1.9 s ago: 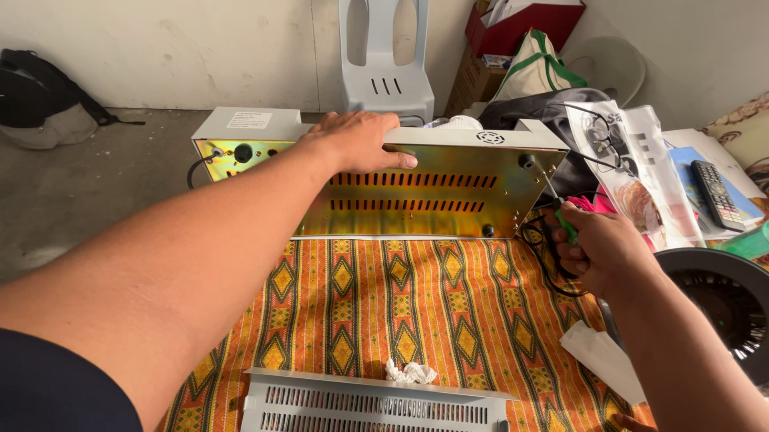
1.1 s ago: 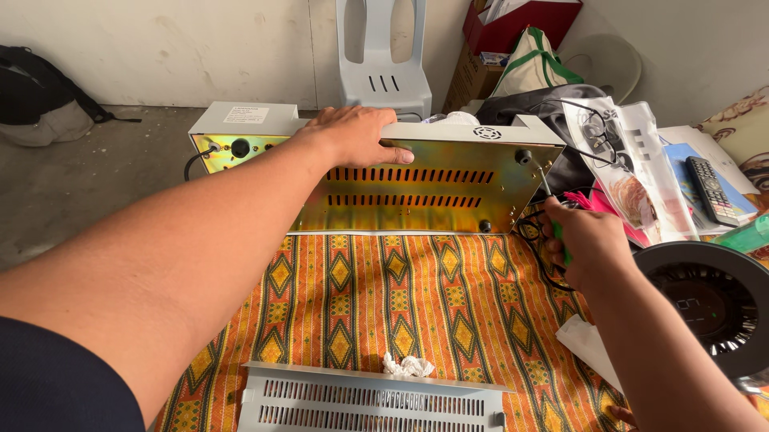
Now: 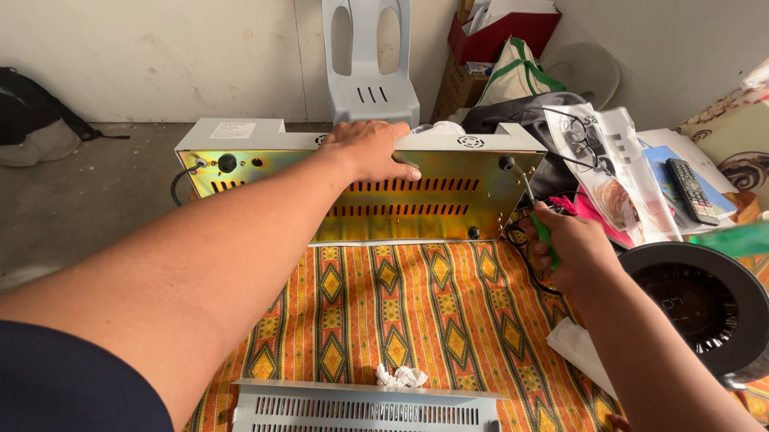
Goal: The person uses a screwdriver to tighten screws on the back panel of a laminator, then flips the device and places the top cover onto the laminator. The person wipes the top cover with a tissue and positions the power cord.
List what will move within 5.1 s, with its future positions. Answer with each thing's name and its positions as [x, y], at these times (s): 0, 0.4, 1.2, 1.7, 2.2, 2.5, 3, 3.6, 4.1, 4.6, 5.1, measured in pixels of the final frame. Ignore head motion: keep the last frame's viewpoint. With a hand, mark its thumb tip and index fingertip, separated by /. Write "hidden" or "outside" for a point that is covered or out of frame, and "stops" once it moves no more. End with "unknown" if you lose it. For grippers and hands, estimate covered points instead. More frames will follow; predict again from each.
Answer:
green-handled screwdriver: [537, 216] [543, 212] [523, 253] [512, 248] [514, 248] [513, 247] [516, 250] [508, 253] [503, 256] [505, 258] [517, 268]
left hand: [416, 178]/[398, 146] [417, 178]/[396, 146] [416, 177]/[394, 143] [416, 178]/[395, 143] [415, 177]/[395, 142] [415, 177]/[397, 141] [415, 175]/[398, 138] [413, 178]/[398, 142] [413, 177]/[395, 143] [413, 178]/[397, 140] [400, 182]/[395, 133]
right hand: [541, 204]/[534, 219] [527, 210]/[547, 224] [519, 255]/[527, 284] [505, 246]/[511, 274] [507, 245]/[512, 269] [506, 245]/[510, 270] [504, 251]/[517, 264] [510, 232]/[502, 255] [507, 240]/[494, 257] [503, 238]/[494, 253] [513, 257]/[509, 264]

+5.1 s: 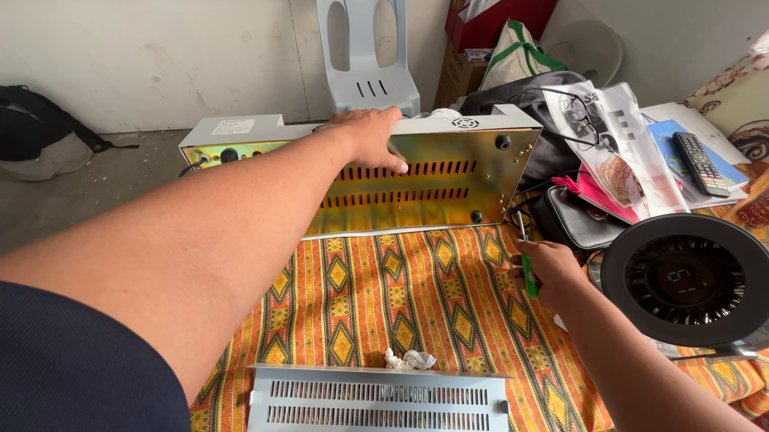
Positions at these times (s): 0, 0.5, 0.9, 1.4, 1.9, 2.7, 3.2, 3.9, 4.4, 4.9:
green-handled screwdriver: [525, 253] [517, 260] [444, 269] [338, 260] [320, 243] [310, 244] stops
laminator with gold base panel: [364, 176] [370, 179] [374, 176] [372, 172] [370, 170] [373, 168] [373, 169] [375, 169] [384, 167] [374, 171]
left hand: [402, 174]/[395, 125] [400, 169]/[382, 133] [356, 159]/[354, 136] [329, 159]/[338, 124] [325, 129]/[325, 122] [331, 130]/[333, 123] [333, 131]/[333, 125] [334, 133]/[336, 125] [328, 128]/[328, 131] [322, 130]/[334, 136]
right hand: [520, 242]/[517, 250] [510, 250]/[509, 254] [437, 274]/[438, 279] [331, 266]/[339, 273] [315, 247]/[317, 259] [306, 247]/[308, 261] [305, 246]/[306, 259] [314, 240]/[299, 247] [306, 245]/[317, 260] [307, 246]/[311, 265]

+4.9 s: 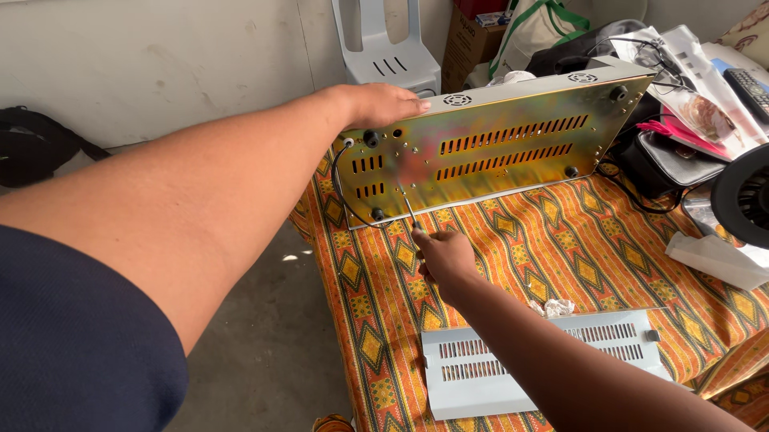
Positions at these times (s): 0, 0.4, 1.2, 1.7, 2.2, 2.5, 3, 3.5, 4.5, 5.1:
green-handled screwdriver: [418, 229] [375, 250] [366, 242] [368, 240] [368, 241] [363, 247] stops
right hand: [415, 231]/[416, 250] [375, 250]/[374, 271] [369, 237]/[364, 261] [370, 239]/[366, 261] [362, 241]/[366, 261] [368, 235]/[360, 254] [365, 240]/[365, 257] [370, 236]/[358, 252] [370, 235]/[354, 249] [365, 237]/[357, 260]

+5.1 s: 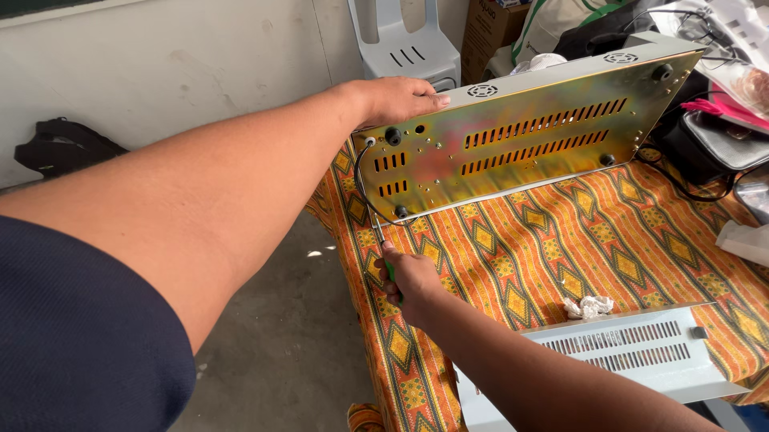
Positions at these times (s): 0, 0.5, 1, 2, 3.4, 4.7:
green-handled screwdriver: [386, 252] [426, 221] [411, 203] [402, 221] [382, 191] [406, 175]
left hand: [444, 104]/[432, 109] [421, 110]/[402, 94] [424, 107]/[400, 90] stops
right hand: [387, 242]/[379, 266] [420, 224]/[411, 244] [402, 205]/[400, 231] [405, 220]/[411, 245] [386, 179]/[378, 193] [397, 181]/[421, 213]

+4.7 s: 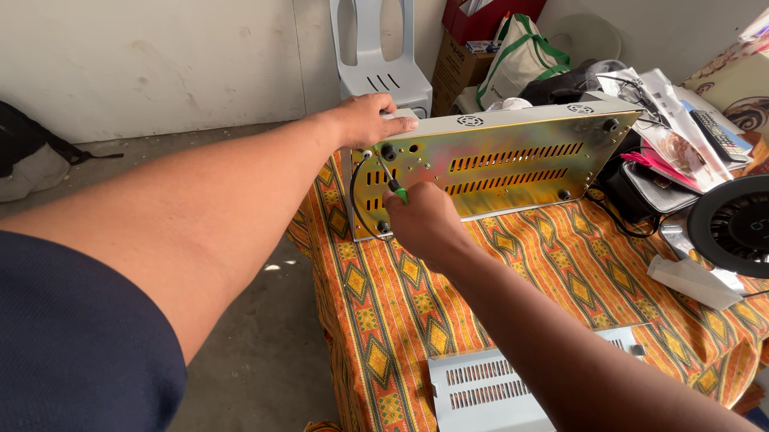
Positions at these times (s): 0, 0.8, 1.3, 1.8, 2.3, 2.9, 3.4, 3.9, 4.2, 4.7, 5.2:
green-handled screwdriver: [398, 190] [445, 186] [423, 186] [413, 182] [411, 189] [458, 268] [488, 280] [461, 277] [430, 263] [419, 246] [420, 247]
right hand: [389, 194]/[409, 226] [437, 192]/[433, 209] [415, 189]/[414, 216] [411, 182]/[409, 212] [416, 177]/[403, 196] [453, 270]/[457, 289] [469, 270]/[460, 280] [436, 264]/[435, 237] [416, 245]/[409, 251] [408, 233]/[401, 238] [408, 236]/[411, 246]

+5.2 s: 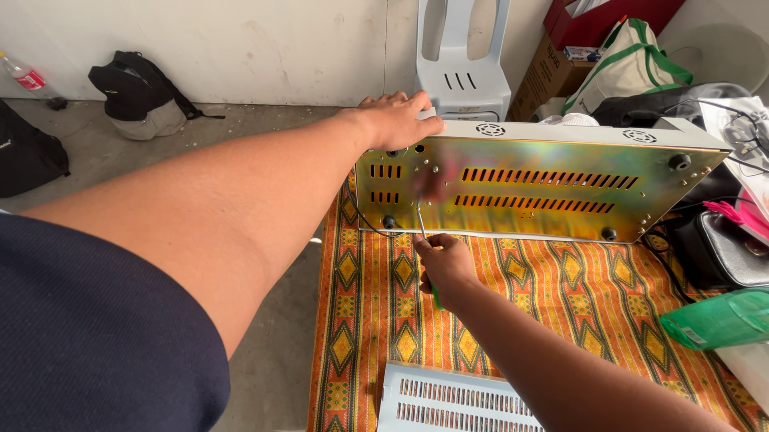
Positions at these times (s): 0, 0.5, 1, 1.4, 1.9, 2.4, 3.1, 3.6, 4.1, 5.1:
green-handled screwdriver: [427, 250] [422, 250] [423, 246] [423, 248] [420, 253] [422, 252] [499, 272] [599, 269] [633, 266] [617, 300]
laminator with gold base panel: [519, 182] [522, 184] [520, 181] [518, 183] [517, 183] [519, 182] [514, 182] [505, 183] [499, 174] [499, 176]
left hand: [441, 126]/[424, 104] [441, 130]/[427, 108] [442, 129]/[427, 105] [442, 129]/[427, 107] [441, 128]/[426, 105] [441, 130]/[427, 107] [451, 122]/[442, 101] [453, 118]/[444, 127] [489, 108]/[480, 110] [510, 113]/[483, 112]
right hand: [415, 236]/[419, 247] [421, 231]/[413, 246] [425, 225]/[412, 233] [415, 232]/[416, 237] [417, 240]/[414, 246] [420, 244]/[411, 248] [499, 270]/[487, 265] [596, 264]/[589, 264] [639, 262]/[624, 260] [621, 316]/[638, 300]

